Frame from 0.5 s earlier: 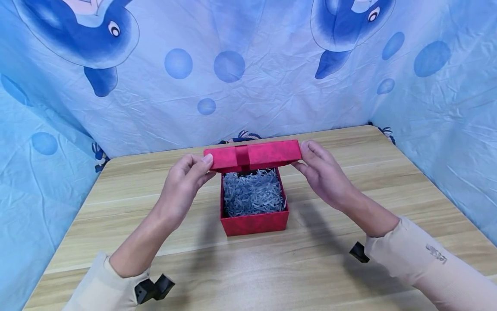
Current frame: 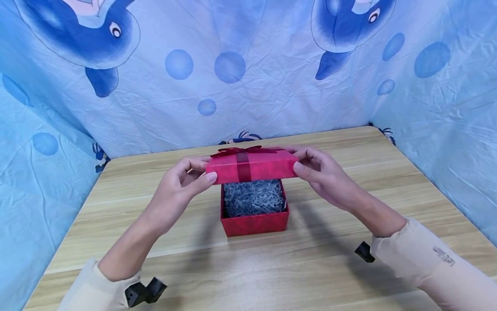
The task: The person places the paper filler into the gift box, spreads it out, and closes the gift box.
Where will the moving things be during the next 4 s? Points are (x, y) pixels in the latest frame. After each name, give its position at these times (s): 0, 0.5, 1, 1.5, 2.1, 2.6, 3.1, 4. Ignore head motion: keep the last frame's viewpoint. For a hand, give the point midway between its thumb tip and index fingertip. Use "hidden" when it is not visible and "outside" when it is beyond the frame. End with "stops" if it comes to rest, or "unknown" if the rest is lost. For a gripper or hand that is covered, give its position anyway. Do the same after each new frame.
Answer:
red gift box lid with ribbon bow: (251, 164) (253, 169) (253, 170) (254, 175) (253, 183) (254, 185) (254, 185) (253, 192)
left hand: (207, 174) (209, 189) (210, 195) (212, 202) (214, 211) (215, 214) (216, 212) (217, 219)
right hand: (287, 164) (283, 177) (284, 184) (284, 191) (282, 200) (280, 205) (280, 205) (278, 211)

